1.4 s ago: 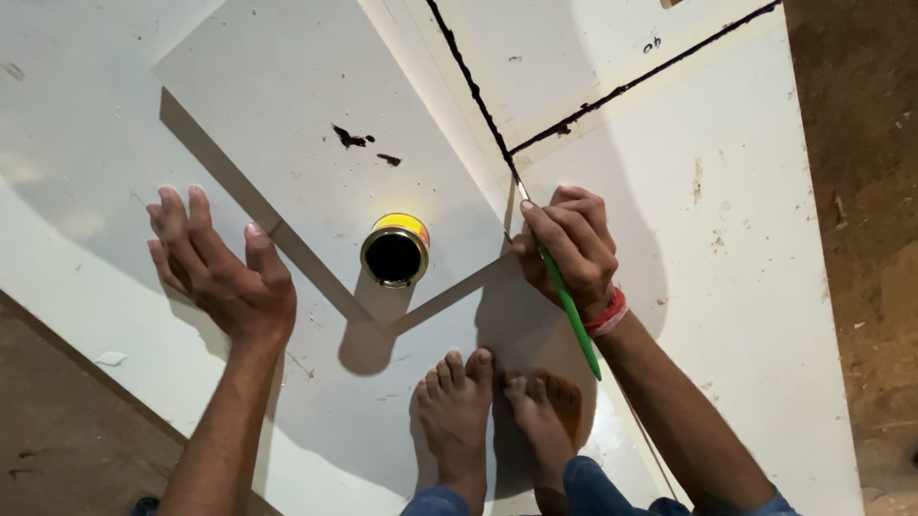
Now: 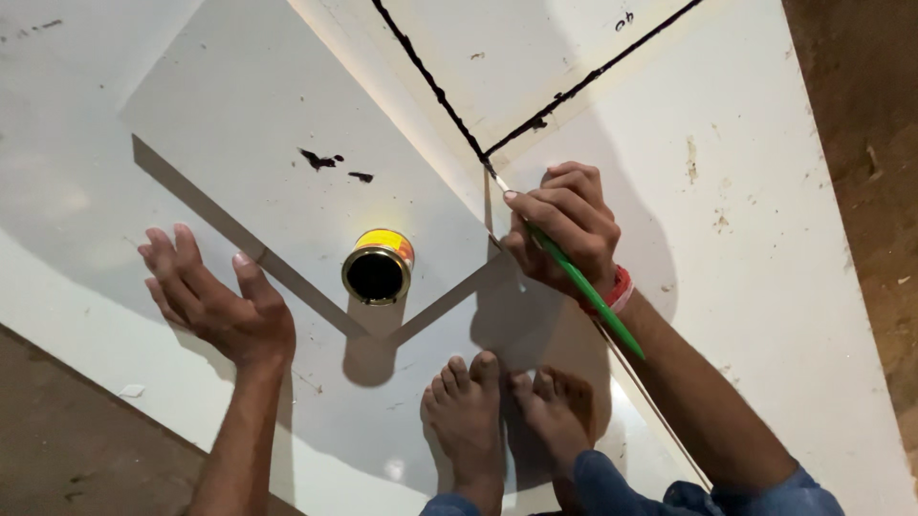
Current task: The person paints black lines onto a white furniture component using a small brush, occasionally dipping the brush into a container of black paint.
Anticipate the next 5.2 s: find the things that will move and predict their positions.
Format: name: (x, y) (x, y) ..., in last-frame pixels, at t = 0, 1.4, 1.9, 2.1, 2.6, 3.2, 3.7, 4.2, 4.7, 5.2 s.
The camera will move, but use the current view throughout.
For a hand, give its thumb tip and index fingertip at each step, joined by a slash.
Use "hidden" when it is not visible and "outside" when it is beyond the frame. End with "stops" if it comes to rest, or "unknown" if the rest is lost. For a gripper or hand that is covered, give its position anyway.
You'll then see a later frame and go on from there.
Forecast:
green-handled paintbrush: (565, 264) (573, 278) (570, 277) (572, 272) (568, 270) (580, 260) (563, 245) (574, 222) (573, 225) (581, 241)
left hand: (239, 254)/(182, 228) (247, 239)/(192, 214) (252, 237)/(199, 209) (252, 236)/(202, 209) (261, 242)/(211, 222) (259, 250)/(204, 234) (262, 245)/(212, 229) (275, 259)/(226, 249) (283, 266)/(234, 259) (272, 260)/(224, 250)
right hand: (518, 209)/(511, 195) (525, 222)/(524, 205) (523, 228)/(527, 209) (523, 225)/(526, 205) (519, 218)/(522, 200) (518, 209)/(519, 187) (509, 196)/(509, 180) (515, 191)/(505, 170) (509, 187)/(505, 163) (520, 197)/(517, 176)

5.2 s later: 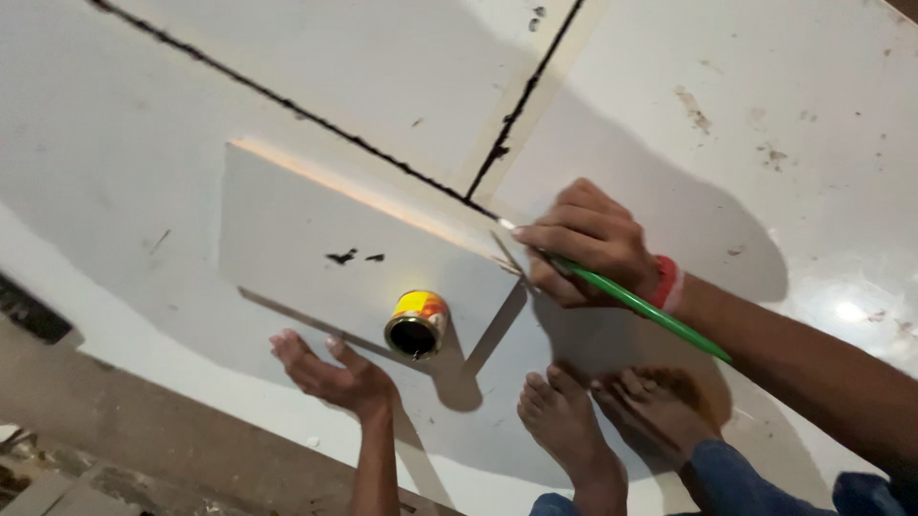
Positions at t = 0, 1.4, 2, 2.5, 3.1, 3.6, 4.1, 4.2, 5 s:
green-handled paintbrush: (611, 290) (569, 287) (571, 294) (584, 300) (594, 270) (591, 262) (616, 256) (616, 261) (629, 254)
left hand: (330, 336)/(291, 333) (281, 300)/(230, 281) (277, 301)/(224, 283) (276, 297)/(220, 280) (277, 288)/(224, 270) (271, 274)/(218, 254) (275, 272)/(224, 255) (280, 276)/(232, 261) (349, 330)/(309, 327)
right hand: (536, 250)/(525, 233) (529, 235)/(519, 223) (512, 253)/(519, 227) (525, 258)/(527, 235) (547, 223)/(540, 209) (543, 216)/(535, 200) (555, 220)/(549, 203) (555, 224)/(550, 205) (560, 227)/(547, 212)

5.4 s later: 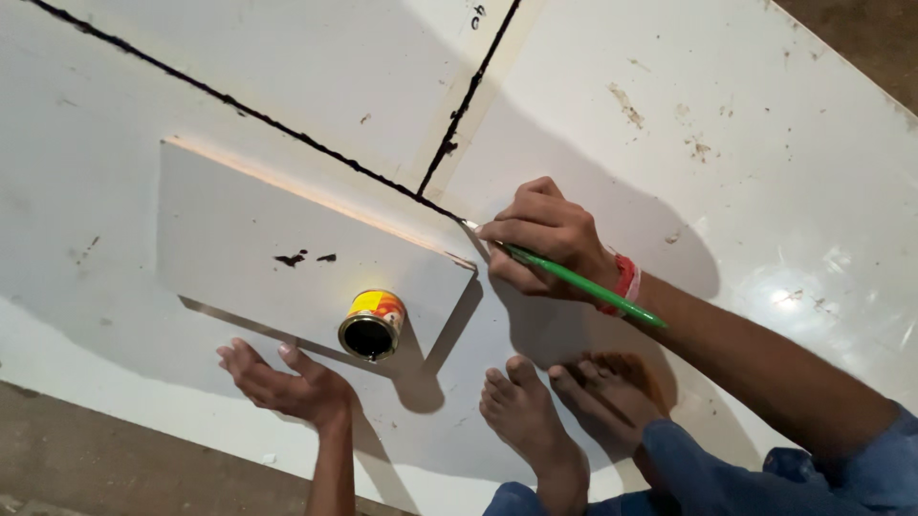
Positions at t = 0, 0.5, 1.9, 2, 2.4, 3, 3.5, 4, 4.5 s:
green-handled paintbrush: (564, 274) (575, 282) (573, 289) (568, 295) (538, 314) (532, 307) (528, 305) (529, 313) (528, 315)
left hand: (281, 343)/(239, 341) (277, 341)/(235, 337) (270, 339)/(227, 335) (269, 339)/(224, 336) (267, 336)/(219, 332) stops
right hand: (498, 247)/(485, 230) (501, 252)/(493, 234) (497, 254)/(492, 237) (492, 264)/(492, 242) (478, 287)/(489, 256) (475, 270)/(481, 245) (470, 272)/(474, 245) (473, 277)/(477, 251) (476, 276)/(480, 255)

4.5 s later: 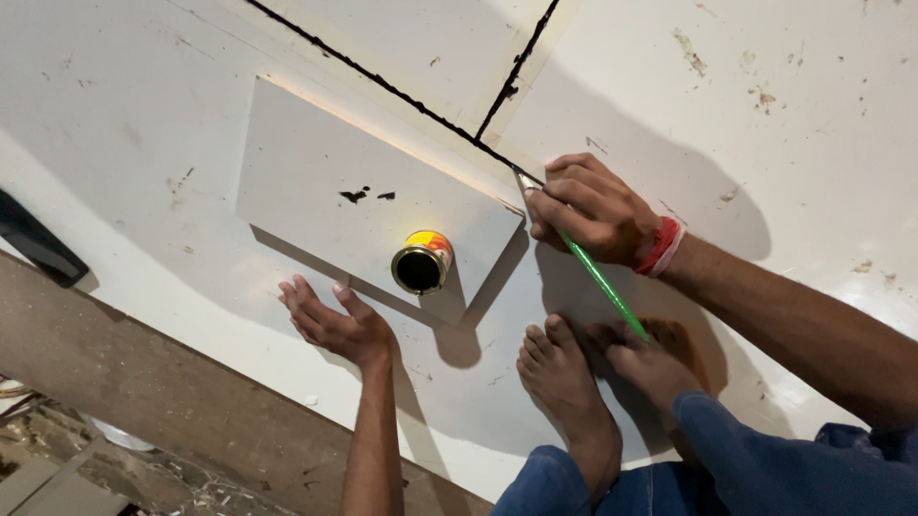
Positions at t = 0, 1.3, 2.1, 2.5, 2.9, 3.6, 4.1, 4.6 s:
green-handled paintbrush: (581, 255) (576, 255) (624, 249) (527, 334) (503, 336) (500, 324) (490, 317) (483, 309)
left hand: (336, 285)/(298, 278) (333, 277)/(297, 270) (317, 262)/(278, 253) (302, 250)/(253, 231) (300, 250)/(250, 232) (302, 248)/(247, 231) (304, 247)/(249, 230) (304, 240)/(248, 223)
right hand: (525, 216)/(529, 194) (523, 220)/(531, 193) (542, 213)/(535, 206) (453, 294)/(442, 288) (433, 298)/(421, 285) (434, 294)/(418, 277) (430, 281)/(410, 270) (421, 278)/(402, 270)

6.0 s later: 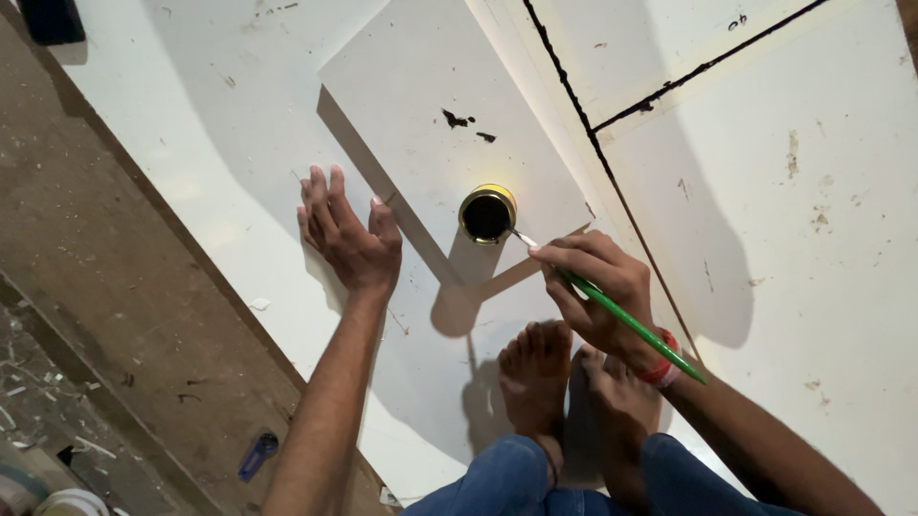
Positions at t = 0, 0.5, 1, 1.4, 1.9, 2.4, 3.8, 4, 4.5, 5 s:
green-handled paintbrush: (608, 305) (680, 290) (657, 275) (649, 267) (649, 267) (660, 273) (702, 260) (702, 258) (705, 258) (711, 251)
left hand: (375, 204)/(336, 169) (380, 209)/(342, 179) (381, 209)/(344, 175) (380, 212)/(342, 179) (380, 211)/(342, 180) (383, 212)/(345, 180) (395, 210)/(357, 185) (398, 211)/(359, 188) (398, 213)/(359, 191) (399, 216)/(360, 196)
right hand: (549, 269)/(536, 247) (649, 242)/(649, 228) (619, 226)/(631, 215) (620, 221)/(623, 209) (620, 219)/(624, 208) (628, 221)/(630, 212) (657, 223)/(653, 203) (657, 221)/(654, 200) (662, 221)/(655, 204) (662, 214)/(656, 197)

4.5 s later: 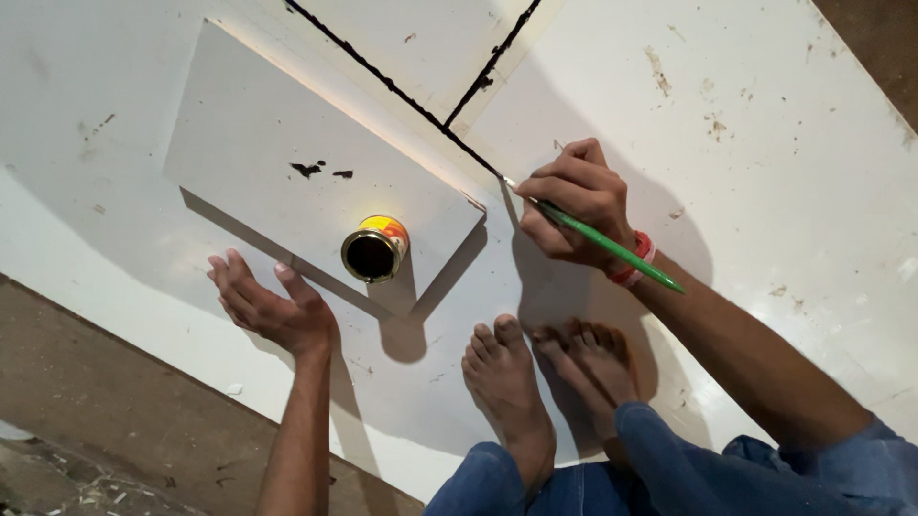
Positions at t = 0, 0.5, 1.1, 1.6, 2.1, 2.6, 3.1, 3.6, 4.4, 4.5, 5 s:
green-handled paintbrush: (591, 234) (595, 226) (588, 205) (605, 185) (610, 173) (552, 193) (552, 200) (547, 203) stops
left hand: (279, 264)/(230, 251) (282, 265)/(236, 255) (277, 260)/(235, 260) (288, 281)/(239, 286) (277, 261)/(228, 257) (261, 230)/(206, 214) (254, 216)/(201, 199) (254, 208)/(202, 189) stops
right hand: (541, 203)/(527, 188) (539, 196)/(526, 182) (520, 182)/(510, 158) (530, 166)/(515, 145) (541, 150)/(528, 131) (513, 151)/(510, 141) (514, 146)/(513, 140) stops

